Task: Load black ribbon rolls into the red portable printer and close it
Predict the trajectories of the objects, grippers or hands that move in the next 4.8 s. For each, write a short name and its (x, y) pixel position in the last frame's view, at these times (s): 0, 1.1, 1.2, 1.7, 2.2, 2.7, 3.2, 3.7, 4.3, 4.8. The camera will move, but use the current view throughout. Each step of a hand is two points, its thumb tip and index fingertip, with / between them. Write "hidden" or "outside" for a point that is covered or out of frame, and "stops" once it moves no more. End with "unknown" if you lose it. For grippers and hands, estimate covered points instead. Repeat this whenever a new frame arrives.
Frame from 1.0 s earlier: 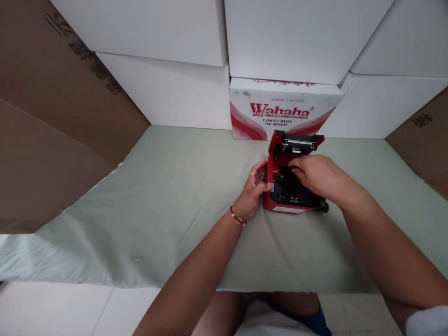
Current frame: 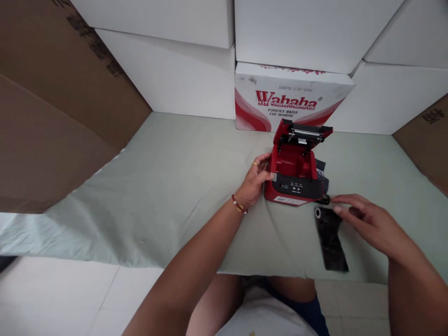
black ribbon roll with white core: (323, 198) (366, 187) (323, 181) (298, 163) (296, 164) (292, 159) (293, 160) (290, 167) stops
left hand: (275, 175)/(272, 155) (275, 174)/(272, 156) (275, 174)/(272, 156) (276, 174)/(273, 156) (276, 174)/(273, 156) (277, 174)/(273, 157) (277, 174)/(273, 156) (272, 172)/(267, 159) (294, 205)/(310, 195) (293, 204)/(309, 196)
right hand: (334, 208)/(329, 206) (371, 202)/(352, 180) (321, 191)/(312, 173) (301, 164)/(300, 158) (295, 166)/(290, 158) (295, 164)/(292, 155) (296, 162)/(291, 156) (298, 165)/(291, 162) (355, 149)/(351, 130) (341, 155)/(318, 146)

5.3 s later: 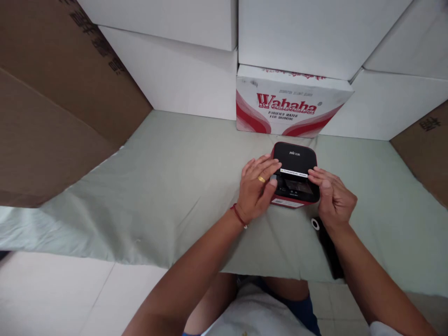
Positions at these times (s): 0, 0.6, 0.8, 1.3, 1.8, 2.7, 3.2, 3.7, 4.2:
black ribbon roll with white core: (318, 226) (318, 226) (318, 226) (318, 226) (318, 226) (318, 226) (313, 235) (337, 218) (290, 167)
black ribbon roll with white core: (289, 169) (289, 169) (289, 169) (289, 169) (290, 168) (328, 195) (356, 214) stops
left hand: (276, 181)/(286, 166) (273, 177)/(275, 163) (273, 176)/(262, 147) (275, 177)/(261, 146) (275, 176)/(271, 156) (276, 174)/(271, 156) (275, 175)/(270, 157) (275, 174)/(271, 157) (280, 190)/(278, 167)
right hand: (325, 182)/(306, 179) (317, 193)/(302, 181) (313, 204)/(298, 195) (307, 201)/(297, 198) (301, 166)/(294, 166) unknown

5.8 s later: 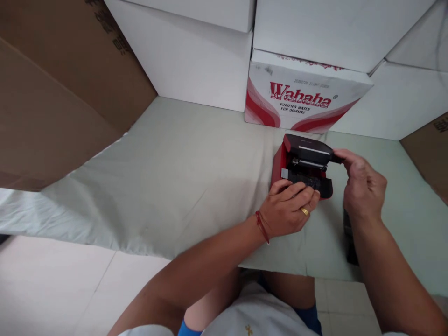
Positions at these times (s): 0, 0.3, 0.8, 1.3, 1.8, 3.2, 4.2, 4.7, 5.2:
black ribbon roll with white core: (348, 222) (348, 222) (348, 222) (348, 222) (348, 222) (348, 222) (356, 209) (360, 212) (321, 162)
left hand: (308, 205)/(322, 196) (304, 200)/(317, 181) (283, 167)/(297, 164) (285, 167)/(288, 159) (287, 174)/(275, 138) (271, 165)/(265, 167) (273, 159)/(269, 163) (272, 170)/(271, 165) (271, 166)/(274, 166)
right hand: (354, 169)/(333, 159) (337, 182)/(322, 174) (336, 182)/(321, 174) (335, 202)/(311, 191) (328, 198)/(313, 192) (300, 167)/(297, 162) (359, 201)/(354, 198) (361, 217)/(352, 209) (315, 168)/(311, 157)

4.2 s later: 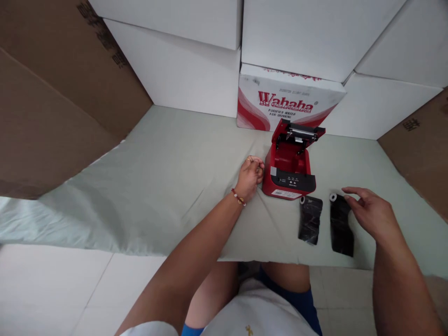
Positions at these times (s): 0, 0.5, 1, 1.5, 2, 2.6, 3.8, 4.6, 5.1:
black ribbon roll with white core: (340, 202) (345, 204) (304, 159) (287, 157) (287, 161) stops
left hand: (264, 160)/(260, 163) (264, 170)/(263, 166) (262, 166)/(265, 166) (296, 198)/(302, 178) (293, 197)/(305, 190) (293, 196)/(306, 190) (266, 163)/(278, 164) (273, 169)/(260, 142) (273, 168)/(266, 150)
right hand: (343, 195)/(340, 193) (346, 209)/(339, 202) (300, 165)/(297, 157) (290, 161)/(284, 154) unknown

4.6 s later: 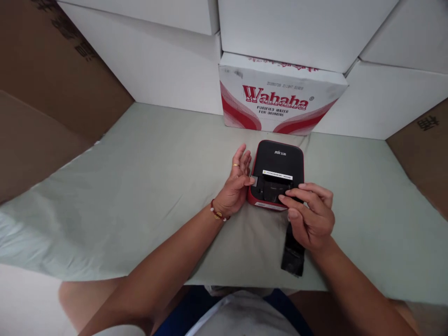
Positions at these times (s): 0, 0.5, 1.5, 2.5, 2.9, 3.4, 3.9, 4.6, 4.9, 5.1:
black ribbon roll with white core: (294, 233) (294, 233) (294, 233) (285, 180) (282, 164) (272, 173) hidden hidden hidden hidden
black ribbon roll with white core: (272, 170) (272, 170) (347, 208) (313, 224) stops
left hand: (257, 178)/(245, 145) (258, 176)/(252, 154) (258, 173)/(257, 158) (251, 188)/(253, 177) (278, 212)/(288, 205) (279, 218)/(292, 209) (282, 219)/(298, 208) (284, 219)/(295, 212) (282, 221)/(295, 213) (279, 223)/(291, 204)
right hand: (291, 207)/(278, 198) (297, 170)/(287, 171) (345, 205)/(342, 203) unknown

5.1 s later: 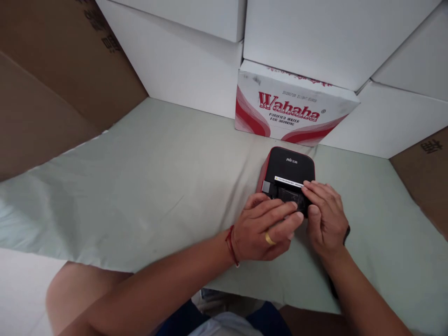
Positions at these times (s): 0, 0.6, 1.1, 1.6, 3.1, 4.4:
black ribbon roll with white core: hidden hidden hidden hidden (325, 182) (294, 254)
left hand: (288, 230)/(304, 212) (267, 184)/(274, 169) (270, 180)/(272, 140) (270, 188)/(271, 138) (268, 182)/(275, 144) (269, 181)/(276, 145)
right hand: (309, 206)/(299, 189) (308, 209)/(307, 183) (308, 212)/(296, 200) (306, 217)/(296, 204) (328, 194)/(318, 184) unknown

